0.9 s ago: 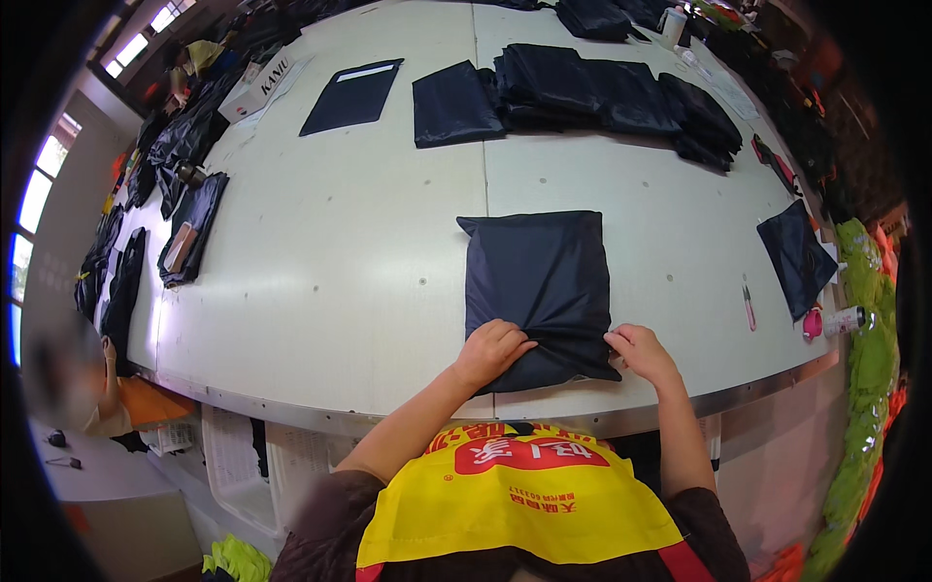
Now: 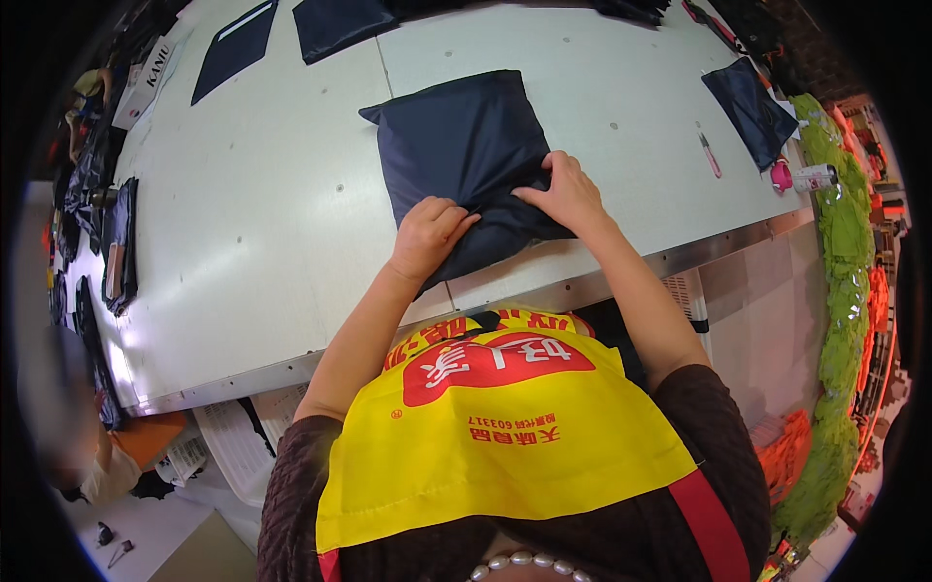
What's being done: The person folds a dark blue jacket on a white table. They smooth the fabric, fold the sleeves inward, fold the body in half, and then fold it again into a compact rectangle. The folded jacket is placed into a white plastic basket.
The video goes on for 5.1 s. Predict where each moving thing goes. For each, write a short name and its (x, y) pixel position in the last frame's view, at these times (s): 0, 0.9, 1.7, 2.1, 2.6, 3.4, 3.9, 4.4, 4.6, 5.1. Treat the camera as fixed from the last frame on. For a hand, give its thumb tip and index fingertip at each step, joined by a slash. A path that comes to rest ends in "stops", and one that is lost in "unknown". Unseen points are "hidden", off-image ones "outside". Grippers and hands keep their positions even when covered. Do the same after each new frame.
dark blue jacket package with HIMALAYA label: (466, 175) (469, 175) (466, 174) (467, 185) (475, 187) (485, 195) (427, 187) (453, 231) (442, 236) (394, 324)
left hand: (472, 218)/(463, 214) (479, 220)/(469, 217) (401, 187)/(404, 179) (430, 209)/(404, 206) (429, 211)/(429, 227) (435, 218)/(446, 221) (381, 235)/(395, 201) (476, 242)/(424, 208) (448, 243)/(394, 225) (370, 378)/(362, 375)
right hand: (524, 194)/(549, 165) (564, 191)/(565, 200) (442, 236)/(452, 234) (477, 263)/(475, 221) (459, 252)/(471, 242) (475, 265)/(490, 257) (550, 256)/(534, 202) (507, 180)/(514, 108) (508, 214)/(500, 163) (471, 294)/(468, 246)

